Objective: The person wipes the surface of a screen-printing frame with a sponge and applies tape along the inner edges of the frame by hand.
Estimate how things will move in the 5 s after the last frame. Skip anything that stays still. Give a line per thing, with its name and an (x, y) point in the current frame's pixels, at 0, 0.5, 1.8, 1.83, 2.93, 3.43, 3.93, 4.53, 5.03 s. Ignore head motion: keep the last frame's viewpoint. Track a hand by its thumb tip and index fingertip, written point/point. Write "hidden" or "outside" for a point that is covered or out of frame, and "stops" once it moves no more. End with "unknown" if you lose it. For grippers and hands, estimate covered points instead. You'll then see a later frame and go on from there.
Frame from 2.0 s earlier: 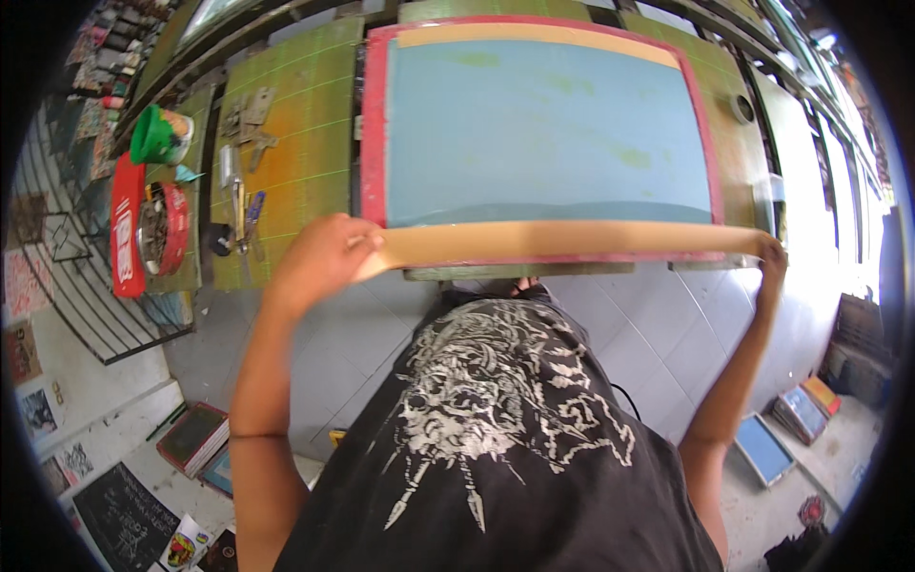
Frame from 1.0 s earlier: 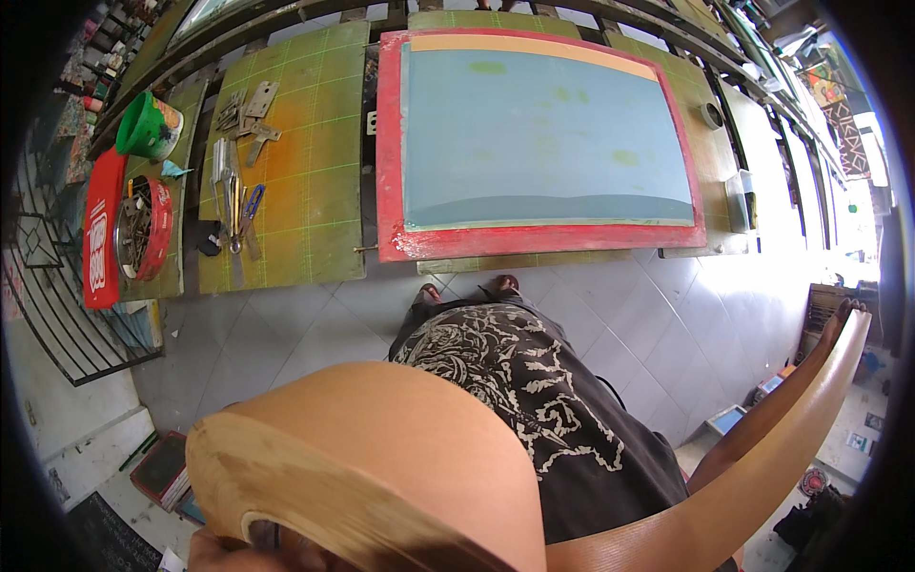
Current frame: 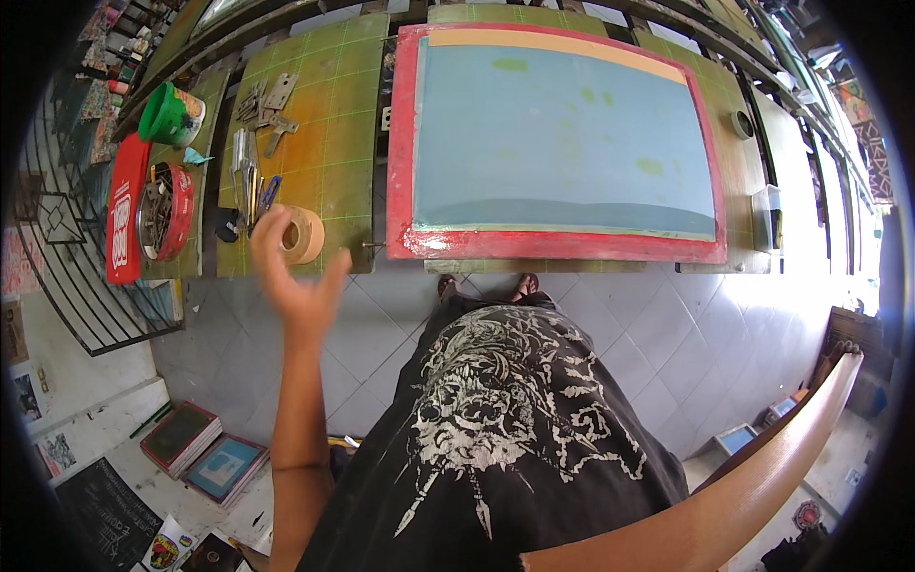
long strip of brown tape: (751, 493) (728, 455) (574, 233) (574, 233) (575, 241) (576, 243) (577, 245) (578, 239) (575, 235)
left hand: (339, 255)/(291, 220) (577, 498)/(572, 488) (409, 229)/(406, 233) (409, 229)/(406, 234) (411, 236)/(407, 241) (418, 237)/(413, 241) (425, 239)/(420, 243) (428, 235)/(424, 240) (418, 230)/(413, 235)
right hand: (831, 360)/(827, 355) (836, 344)/(830, 341) (711, 236)/(711, 240) (711, 236)/(711, 241) (716, 241)/(714, 243) (719, 242)/(717, 245) (725, 243)/(721, 246) (724, 240)/(723, 247) (716, 239)/(714, 245)

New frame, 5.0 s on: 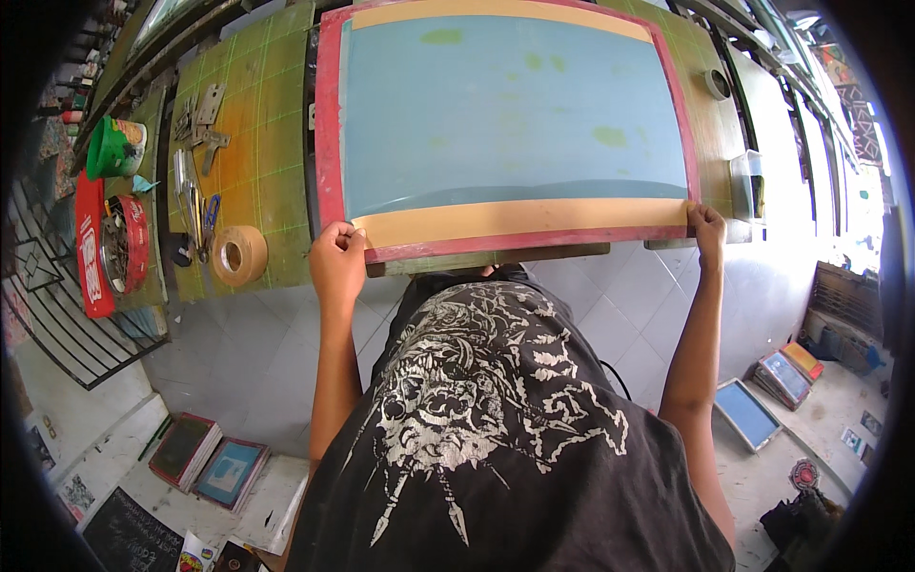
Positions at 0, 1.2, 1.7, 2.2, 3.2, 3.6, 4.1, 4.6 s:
long strip of brown tape: (529, 216) (530, 219) (531, 222) (528, 221) (526, 266) (523, 210) (538, 210) (531, 210)
left hand: (360, 232)/(355, 237) (355, 237)/(351, 243) (356, 238)/(351, 243) (355, 242)/(351, 244) (339, 258)/(335, 265) (338, 228)/(333, 235) (339, 226)/(335, 234) (351, 224)/(347, 229)
right hand: (690, 206)/(688, 212) (687, 209)/(688, 219) (689, 212)/(687, 216) (694, 212)/(689, 215) (719, 279)/(713, 277) (690, 205)/(688, 208) stops

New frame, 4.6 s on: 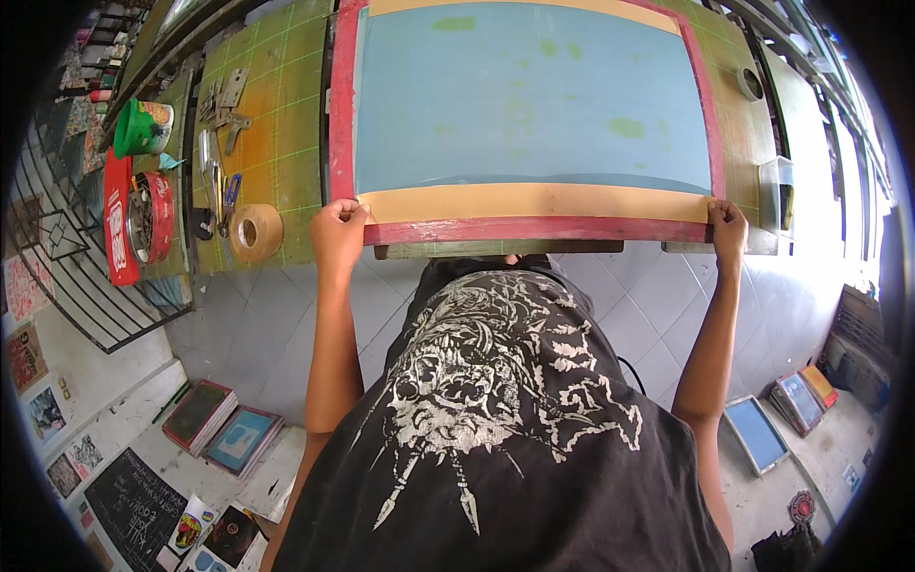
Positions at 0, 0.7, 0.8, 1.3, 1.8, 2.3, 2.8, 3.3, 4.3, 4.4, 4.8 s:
long strip of brown tape: (543, 200) (543, 197) (539, 199) (539, 197) (542, 198) (541, 198) (542, 198) (540, 197) (511, 199) stops
right hand: (711, 203)/(710, 205) (708, 203)/(710, 201) (707, 202)/(710, 200) (707, 202)/(709, 202) (709, 202)/(711, 202) (706, 203)/(708, 205) (707, 204)/(717, 204) (675, 215)/(709, 189) (580, 209)/(623, 174) (626, 191)/(655, 176) (627, 188)/(640, 188)

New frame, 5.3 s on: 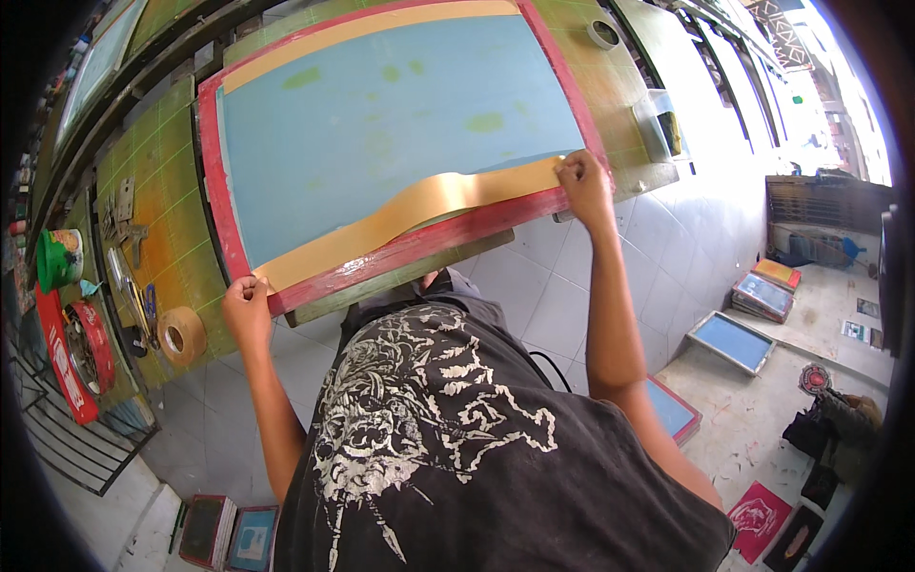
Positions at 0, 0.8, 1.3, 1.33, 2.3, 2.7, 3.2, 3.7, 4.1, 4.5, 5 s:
left hand: (260, 278)/(259, 284) (257, 281)/(256, 288) (258, 281)/(255, 288) (258, 281)/(255, 288) (259, 279)/(258, 287) (258, 280)/(257, 287) (257, 280)/(255, 287) (254, 277)/(255, 281) (242, 279)/(246, 282) (230, 288)/(232, 293) (261, 280)/(259, 285)
right hand: (559, 169)/(564, 165) (586, 167)/(595, 155) (597, 162)/(615, 147) (591, 160)/(612, 142) (474, 213)/(501, 160) (548, 185)/(581, 157) (577, 163)/(609, 151) stops

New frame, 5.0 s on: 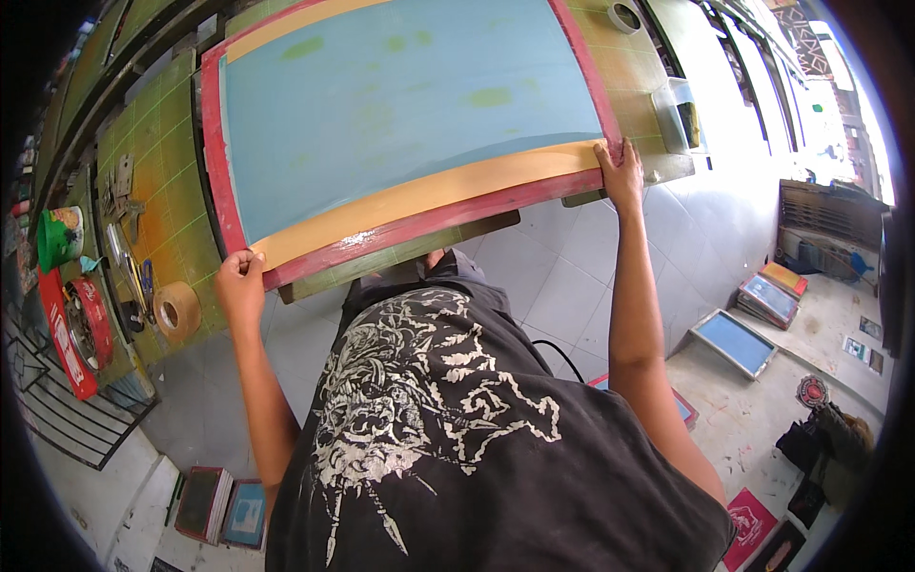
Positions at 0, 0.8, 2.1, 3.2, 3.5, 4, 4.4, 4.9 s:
long strip of brown tape: (429, 192) (428, 194) (429, 192) (410, 197) (403, 198) (439, 190) stops
left hand: (258, 255)/(256, 259) (256, 253)/(257, 261) (257, 255)/(253, 261) (250, 251)/(252, 247) (248, 256)/(253, 247) (306, 275)/(278, 237) (305, 273)/(267, 238) (313, 266)/(269, 234)
right hand: (597, 146)/(628, 139) (598, 146)/(629, 139) (521, 197)/(546, 148) (308, 285)/(323, 210) (278, 297)/(275, 230) (376, 249)/(384, 189) (578, 178)/(611, 152) (542, 196)/(573, 156)

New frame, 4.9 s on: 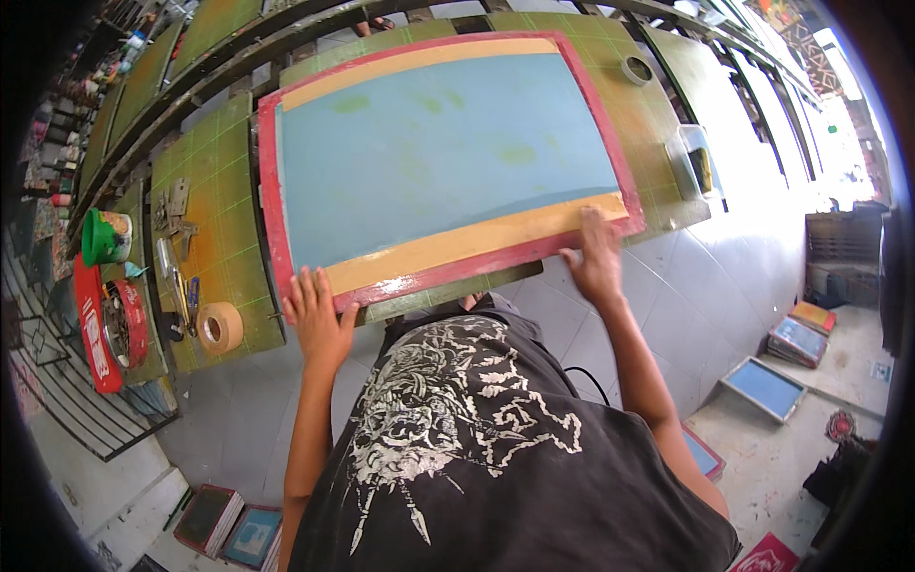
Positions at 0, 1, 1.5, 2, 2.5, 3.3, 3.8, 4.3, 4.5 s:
red screen-printing frame with blue mesh: (439, 154) (439, 154) (439, 154) (439, 154) (439, 154) (398, 5) (323, 23) (396, 94) (403, 113)
long strip of brown tape: (469, 239) (469, 239) (469, 239) (469, 239) (469, 239) (551, 153) (603, 71) (609, 103) (551, 90)
left hand: (354, 303)/(316, 270) (274, 227)/(286, 238) (270, 234)/(280, 247) (267, 243)/(276, 257) (262, 239)/(274, 252) (232, 250)/(267, 222) (279, 275)/(322, 208) (182, 298)/(235, 266) (246, 288)/(280, 277)
right hand: (565, 248)/(593, 210) (633, 179)/(634, 180) (548, 64)/(562, 44) (547, 56)/(553, 40) (603, 102)/(605, 118) (761, 30)/(743, 16) (588, 181)/(535, 132) (649, 180)/(608, 176) (609, 168)/(575, 175)

